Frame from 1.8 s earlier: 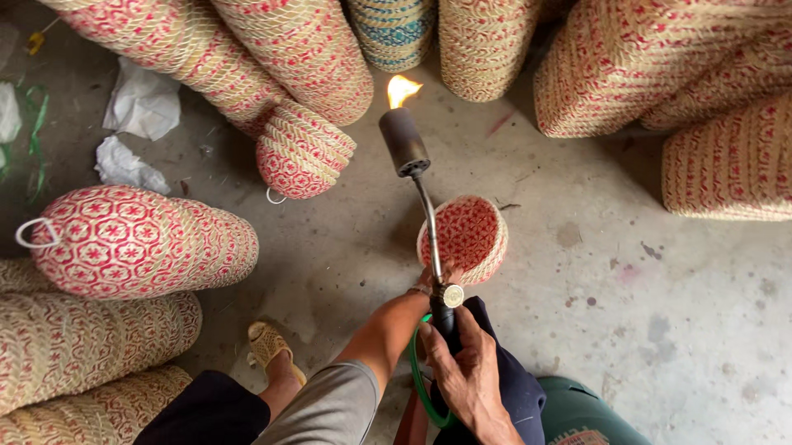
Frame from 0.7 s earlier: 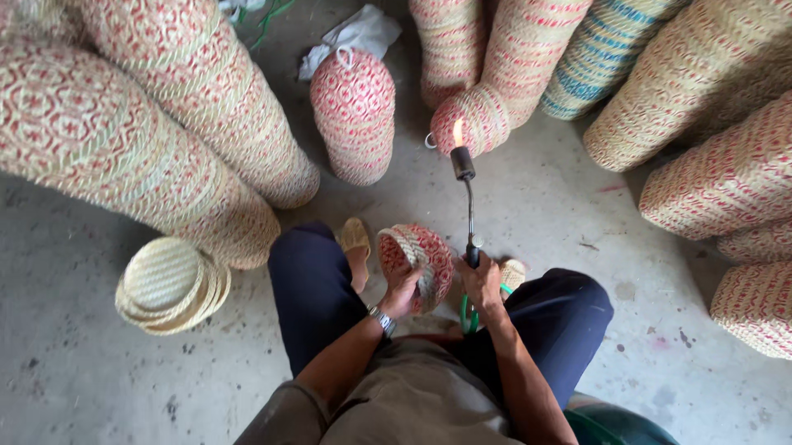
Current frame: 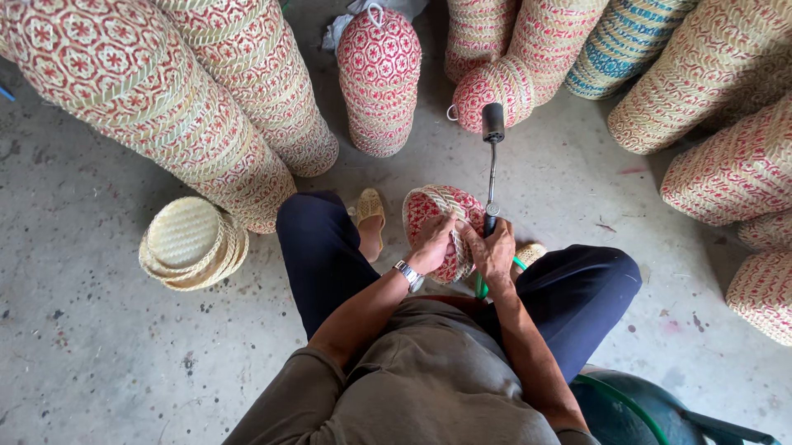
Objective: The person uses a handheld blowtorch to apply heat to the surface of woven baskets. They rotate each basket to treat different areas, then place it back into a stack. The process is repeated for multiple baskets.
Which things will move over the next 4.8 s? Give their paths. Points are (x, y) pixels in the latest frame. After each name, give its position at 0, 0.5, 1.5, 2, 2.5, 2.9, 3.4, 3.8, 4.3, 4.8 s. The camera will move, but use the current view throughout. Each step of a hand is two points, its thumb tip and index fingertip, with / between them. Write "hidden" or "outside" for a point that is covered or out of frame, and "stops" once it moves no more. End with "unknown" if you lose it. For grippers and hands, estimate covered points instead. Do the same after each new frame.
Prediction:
gas blowtorch with green hose: (490, 198) (507, 200) (542, 165) (553, 153) (548, 151) (543, 155) (550, 160) (539, 169) (523, 160) (498, 193)
red-patterned domed woven basket with white loop: (450, 230) (443, 212) (382, 100) (379, 95) (371, 96) (375, 101) (379, 94) (375, 61) (372, 58) (374, 67)
small red-patterned woven bowl basket: (428, 231) (467, 245) (474, 232) stops
left hand: (452, 211)/(453, 226) (425, 212)/(423, 209) (336, 78)/(345, 91) (331, 75)/(338, 88) (319, 79)/(327, 91) (321, 85)/(325, 93) (324, 79)/(334, 92) (305, 52)/(315, 56) (295, 59)/(318, 47) (312, 77)/(335, 57)
right hand: (458, 225)/(490, 225) (491, 218)/(503, 228) (540, 188)/(549, 197) (551, 180)/(559, 188) (547, 180)/(551, 186) (543, 185)/(546, 191) (549, 192)/(554, 206) (548, 201)/(549, 219) (535, 199)/(540, 222) (520, 216)/(524, 235)

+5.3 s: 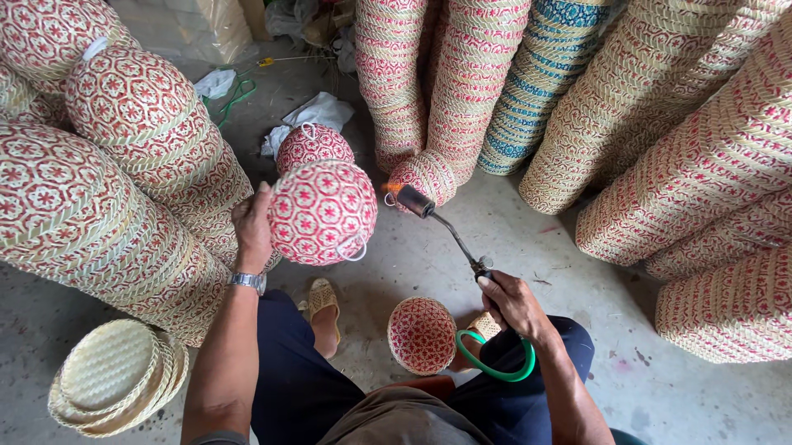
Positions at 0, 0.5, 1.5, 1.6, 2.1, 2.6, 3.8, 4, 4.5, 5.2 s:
gas blowtorch with green hose: (467, 252) (446, 252) (438, 273) (449, 263) (465, 254) (469, 249) (457, 281) (476, 251) (465, 247) (455, 216)
red-patterned domed woven basket with white loop: (322, 213) (332, 215) (329, 186) (328, 183) (327, 196) (337, 213) (329, 199) (332, 214) (324, 194) (383, 216)
left hand: (261, 190)/(271, 209) (299, 198)/(307, 215) (285, 203)/(295, 190) (280, 203)/(290, 190) (270, 202)/(280, 198) (290, 206)/(303, 208) (270, 207)/(283, 195) (287, 213)/(297, 211) (346, 249)/(348, 238) (389, 279)/(394, 266)
right hand: (481, 281)/(487, 305) (471, 277)/(482, 297) (462, 297)/(475, 315) (467, 294)/(478, 313) (485, 279)/(485, 295) (486, 276)/(491, 296) (480, 300)/(490, 319) (491, 279)/(497, 301) (480, 276)/(489, 298) (448, 247)/(461, 257)

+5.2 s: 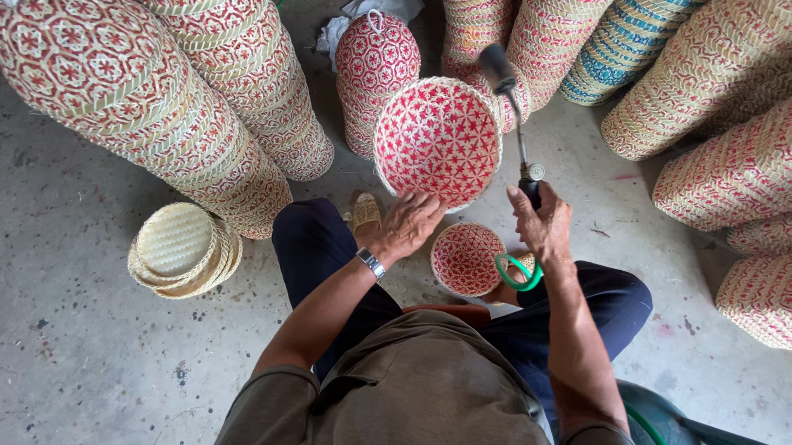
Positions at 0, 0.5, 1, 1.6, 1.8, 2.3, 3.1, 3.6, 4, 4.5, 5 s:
gas blowtorch with green hose: (522, 155) (535, 164) (523, 168) (474, 193) (468, 195) (469, 192) (475, 220) (503, 182) (486, 216) (504, 193) (510, 174)
red-patterned domed woven basket with white loop: (437, 145) (459, 204) (432, 197) (429, 155) (427, 150) (412, 130) (372, 107) (383, 114) (364, 103) (372, 114) (414, 157)
left hand: (433, 214)/(440, 201) (431, 206)/(411, 169) (392, 208)/(396, 203) (397, 185)/(386, 166) (394, 184)/(379, 165) (383, 173)/(366, 151) (354, 155)/(340, 143) (355, 158)/(343, 143) (342, 152)/(330, 139) (336, 153)/(337, 150) (363, 160)/(368, 160)
right hand: (508, 188)/(518, 201) (516, 204)/(532, 207) (514, 204)/(523, 207) (487, 226)/(492, 227) (482, 225)/(487, 226) (478, 229)/(485, 230) (492, 252)/(499, 260) (514, 213)/(516, 236) (503, 240)/(505, 261) (517, 227)/(516, 251) (507, 208)/(517, 218)

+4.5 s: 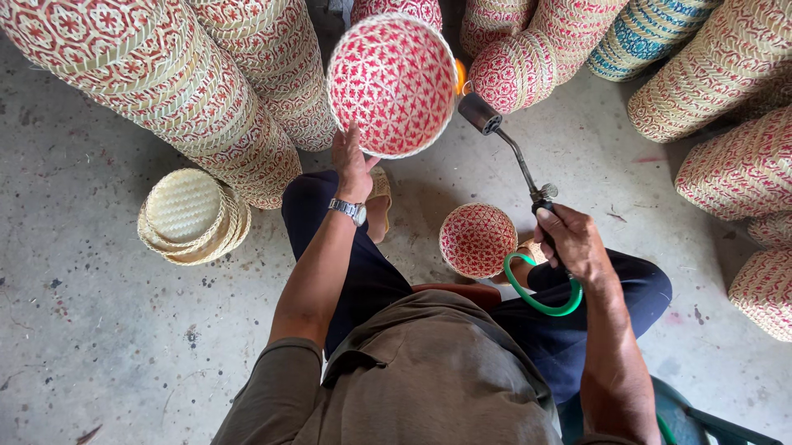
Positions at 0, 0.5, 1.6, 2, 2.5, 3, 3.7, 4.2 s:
gas blowtorch with green hose: (527, 176) (536, 155) (536, 129) (529, 192) (526, 176) (506, 158) (534, 168) (558, 191)
red-patterned domed woven basket with white loop: (391, 85) (433, 133) (450, 144) (407, 87) (405, 97) (440, 123) (438, 122) (394, 126)
left hand: (353, 125)/(353, 122) (380, 134)/(384, 134) (433, 201)/(433, 189) (369, 132)/(362, 120) (357, 129)/(355, 117) (388, 143)/(388, 138) (382, 127)/(385, 124) (350, 79)/(356, 63)
right hand: (538, 212)/(535, 236) (530, 192)/(539, 202) (522, 167)/(532, 175) (544, 225)/(547, 240) (538, 211)/(539, 226) (516, 195)/(517, 203) (543, 207)/(545, 225) (580, 227)/(572, 243)

